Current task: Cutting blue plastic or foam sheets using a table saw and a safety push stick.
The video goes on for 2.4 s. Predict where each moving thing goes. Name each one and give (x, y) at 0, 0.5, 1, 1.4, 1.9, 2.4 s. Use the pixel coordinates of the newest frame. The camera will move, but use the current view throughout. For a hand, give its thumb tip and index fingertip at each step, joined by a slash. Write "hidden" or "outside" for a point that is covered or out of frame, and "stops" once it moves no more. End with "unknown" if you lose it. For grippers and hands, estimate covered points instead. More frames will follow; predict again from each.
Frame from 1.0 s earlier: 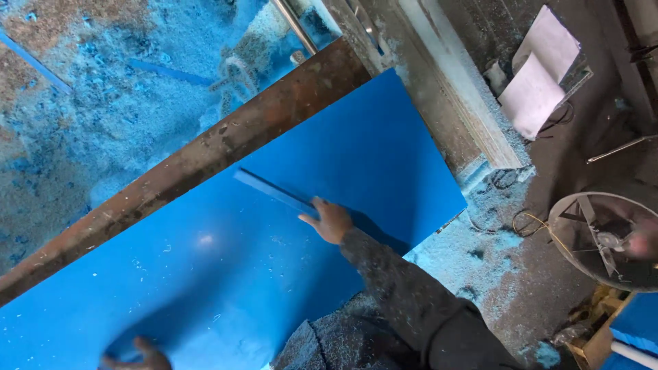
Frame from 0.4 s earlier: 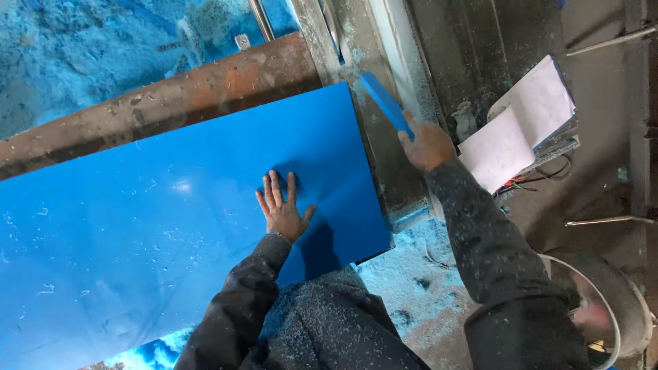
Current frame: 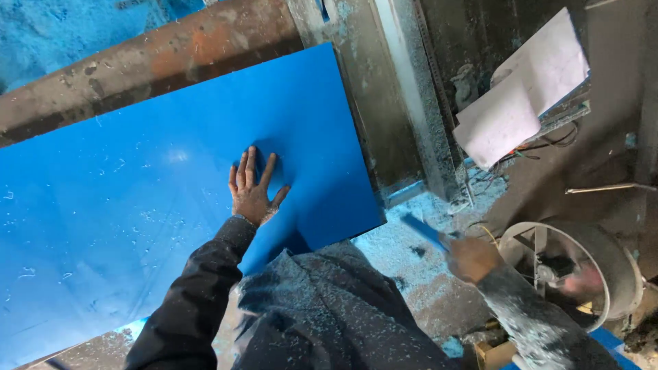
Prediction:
blue plastic push stick: (428, 233) (362, 102) (419, 255) (368, 61) (443, 260) (416, 155)
right hand: (444, 248)/(442, 228) (382, 137)/(385, 111) (441, 271)/(437, 249) (393, 96)/(395, 82) (461, 267)/(458, 251) (435, 192)/(438, 172)

